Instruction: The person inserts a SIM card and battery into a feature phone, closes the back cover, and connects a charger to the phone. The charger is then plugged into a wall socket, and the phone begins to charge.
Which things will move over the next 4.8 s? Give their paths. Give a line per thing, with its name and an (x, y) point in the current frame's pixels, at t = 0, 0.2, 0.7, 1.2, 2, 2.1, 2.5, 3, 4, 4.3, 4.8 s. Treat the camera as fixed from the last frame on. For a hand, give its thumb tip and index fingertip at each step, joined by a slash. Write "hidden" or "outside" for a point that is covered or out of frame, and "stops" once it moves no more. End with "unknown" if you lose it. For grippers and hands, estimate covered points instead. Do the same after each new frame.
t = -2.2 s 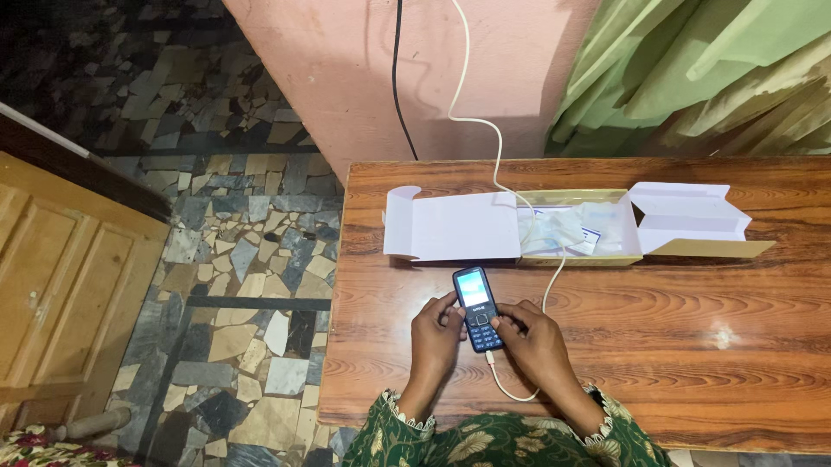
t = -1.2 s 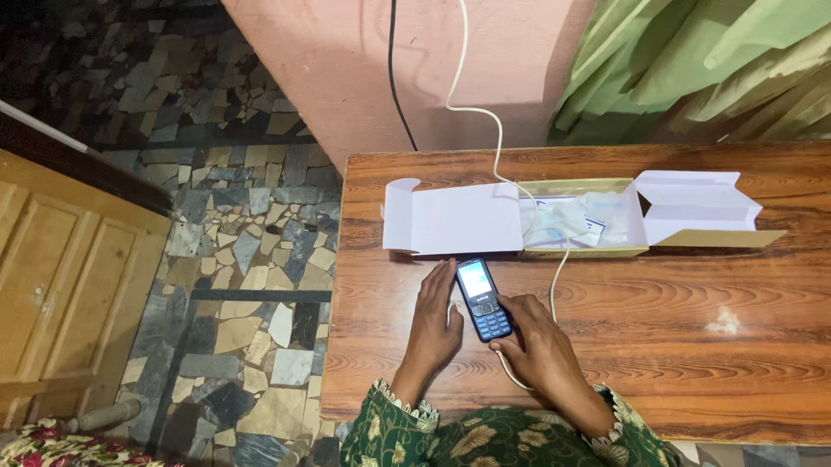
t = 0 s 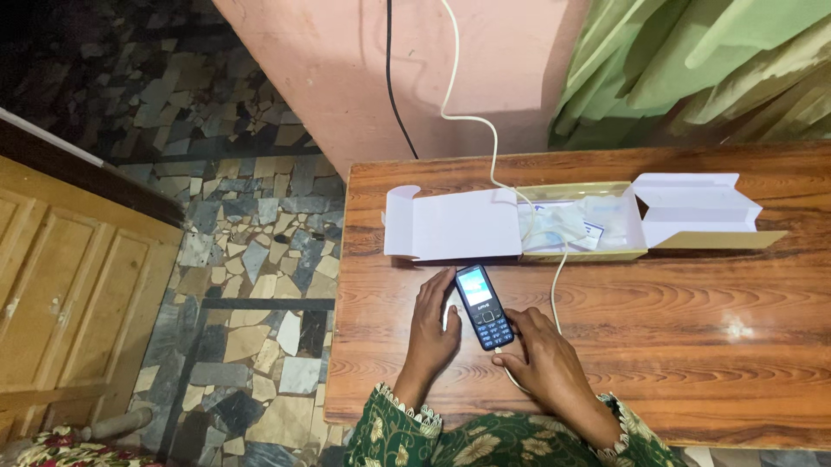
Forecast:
black feature phone: (483, 307) (482, 313) (499, 319) stops
white charger adapter: hidden hidden outside outside outside outside (456, 184) (467, 250) (475, 273) (475, 273) (483, 273)
white charging cable: (493, 175) (493, 175) (493, 175) (493, 175) (496, 162) (503, 181) (535, 317) (509, 369) (511, 358) (523, 356) (522, 357)
left hand: (452, 309)/(451, 269) (449, 310)/(453, 275) (425, 294)/(438, 274) (376, 160)/(385, 135) (379, 167)/(388, 147) (382, 168)/(392, 150) (451, 192)/(474, 177) (478, 245)/(478, 230) (454, 261)/(479, 250) (457, 262)/(477, 250) (473, 264)/(487, 253)
right hand: (495, 361)/(507, 308) (495, 364)/(503, 313) (502, 53)/(499, 45) outside outside outside (465, 229)/(496, 194) (498, 294)/(501, 277) (517, 304)/(524, 287) (515, 304)/(517, 285) (518, 301)/(518, 281)

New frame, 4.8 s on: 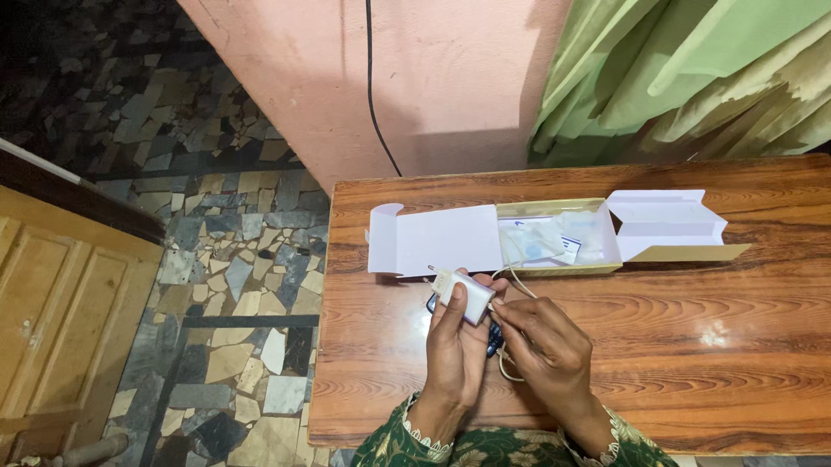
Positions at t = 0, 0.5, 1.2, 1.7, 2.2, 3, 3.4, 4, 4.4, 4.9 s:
white charger adapter: (465, 296) (450, 284) (448, 243) outside outside outside outside outside outside outside
white charging cable: (506, 374) (500, 371) (455, 385) (423, 180) (416, 163) (414, 159) (417, 162) (405, 163) (407, 162) (401, 173)
left hand: (455, 286)/(469, 274) (443, 277)/(448, 256) (449, 257)/(437, 231) (364, 214)/(368, 199) (397, 202)/(395, 189) (412, 215)/(409, 201) (408, 215)/(404, 198) (413, 221)/(410, 205) (417, 223)/(411, 205) (429, 222)/(424, 206)
right hand: (500, 322)/(499, 302) (470, 324)/(486, 278) (449, 276)/(462, 250) outside outside outside outside outside outside outside

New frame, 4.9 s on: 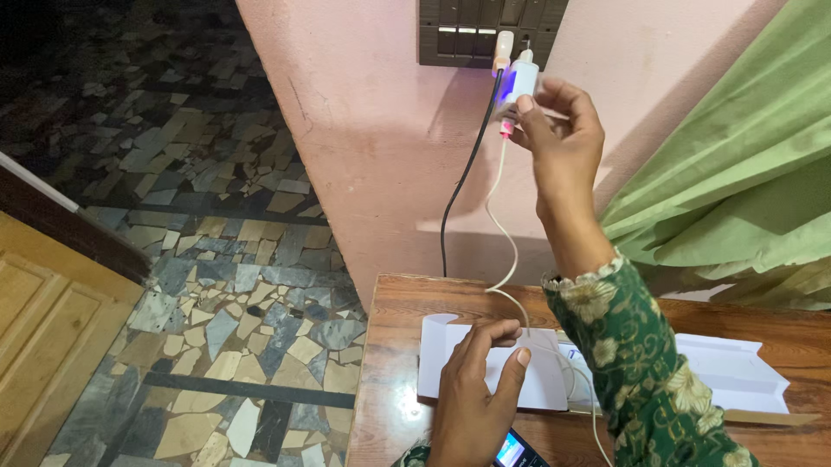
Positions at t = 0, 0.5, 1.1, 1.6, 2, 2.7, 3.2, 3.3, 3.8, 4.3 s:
white charger adapter: (517, 88) (524, 77) (531, 66) (512, 65) (507, 61) (541, 120) (524, 86) (520, 82) (515, 72) (514, 67)
white charging cable: (497, 289) (519, 290) (561, 287) (513, 283) (519, 280) (500, 306) (520, 314) (514, 314) (530, 308) (529, 302)
left hand: (524, 351)/(512, 325) (526, 332)/(516, 310) (531, 314)/(528, 296) (484, 98)/(511, 40) (484, 101)/(507, 48) (552, 125)/(516, 110) (519, 92)/(521, 78) (512, 96)/(517, 75) (506, 93)/(507, 66) (495, 84)/(506, 73)
right hand: (523, 100)/(537, 84) (541, 84)/(535, 88) (555, 44)/(536, 65) (527, 59)/(522, 76) (528, 57)/(517, 66) (568, 139)/(550, 124) (526, 109)/(532, 94) (526, 107)/(528, 97) (528, 84)/(523, 89) (524, 73)/(512, 87)

